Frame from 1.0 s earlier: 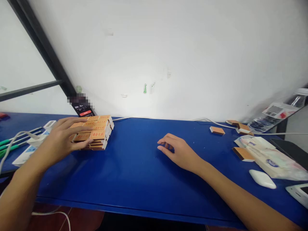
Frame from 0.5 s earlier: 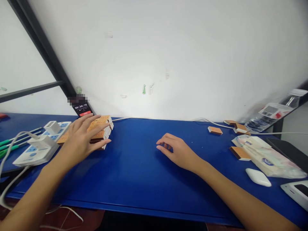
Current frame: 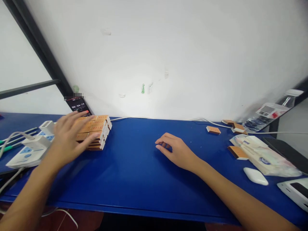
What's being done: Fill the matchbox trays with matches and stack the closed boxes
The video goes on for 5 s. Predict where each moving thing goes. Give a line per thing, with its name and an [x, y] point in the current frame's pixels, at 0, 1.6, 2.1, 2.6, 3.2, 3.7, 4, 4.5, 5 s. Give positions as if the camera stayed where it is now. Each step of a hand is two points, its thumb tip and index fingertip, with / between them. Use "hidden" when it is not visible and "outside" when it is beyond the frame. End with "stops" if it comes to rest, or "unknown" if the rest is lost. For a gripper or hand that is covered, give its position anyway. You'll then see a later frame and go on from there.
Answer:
stack of orange matchboxes: [95, 132] [103, 133] [148, 132] [155, 132] stops
orange matchbox: hidden hidden hidden [145, 117] [138, 113] [139, 115] stops
left hand: [95, 133]/[94, 117] [77, 117]/[99, 118] [127, 114]/[139, 114] unknown

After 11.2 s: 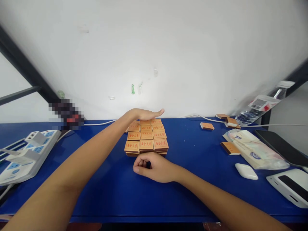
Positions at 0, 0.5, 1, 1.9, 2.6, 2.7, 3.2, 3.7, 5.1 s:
left hand: [163, 108]/[157, 119] [110, 119]/[121, 117] [125, 123]/[137, 122] [125, 107]/[139, 115] [127, 112]/[139, 117] [127, 114]/[137, 117] [125, 114]/[135, 116] [137, 163]/[119, 123] [135, 147]/[124, 124]
right hand: [134, 173]/[135, 174] [175, 117]/[166, 116] [169, 119]/[153, 117] [174, 119]/[164, 117] [169, 117]/[153, 116] [167, 118]/[152, 116] [169, 118]/[154, 116] [171, 119]/[156, 117] [168, 121]/[156, 118]

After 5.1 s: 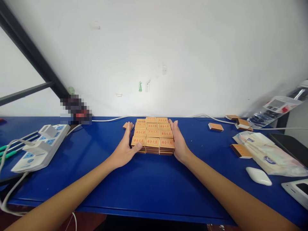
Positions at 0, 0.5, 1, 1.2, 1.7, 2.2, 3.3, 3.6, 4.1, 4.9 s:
left hand: [142, 144]/[130, 121] [129, 125]/[142, 121] unknown
right hand: [176, 119]/[163, 116] [177, 118]/[162, 116] [180, 124]/[176, 128] [181, 145]/[184, 150] [168, 159]/[174, 159] [164, 155]/[170, 157] [165, 158]/[169, 157] [163, 152]/[166, 153] [161, 151]/[166, 154] [160, 150]/[175, 156]

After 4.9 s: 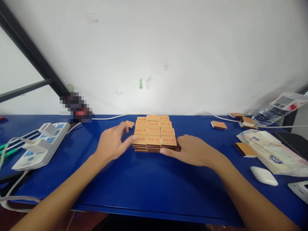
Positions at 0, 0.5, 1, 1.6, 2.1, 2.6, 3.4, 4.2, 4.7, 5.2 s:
orange matchbox: [129, 124] [127, 121] [141, 117] [143, 117] [142, 117] [142, 118] [142, 118] [142, 118] [142, 118] hidden
left hand: [136, 134]/[128, 134] [128, 123]/[129, 115] [141, 117]/[141, 109] [134, 108]/[141, 109] [132, 110]/[142, 110] [128, 111]/[139, 114] [131, 127]/[132, 127] [131, 128]/[133, 124] [131, 127]/[132, 123] [143, 145]/[153, 110]
right hand: [161, 149]/[176, 154] [174, 127]/[189, 141] [179, 122]/[183, 137] [179, 116]/[169, 110] [182, 114]/[165, 111] [186, 115]/[171, 112] [179, 129]/[176, 129] [176, 130]/[173, 130] [175, 130]/[172, 130] [164, 152]/[155, 112]

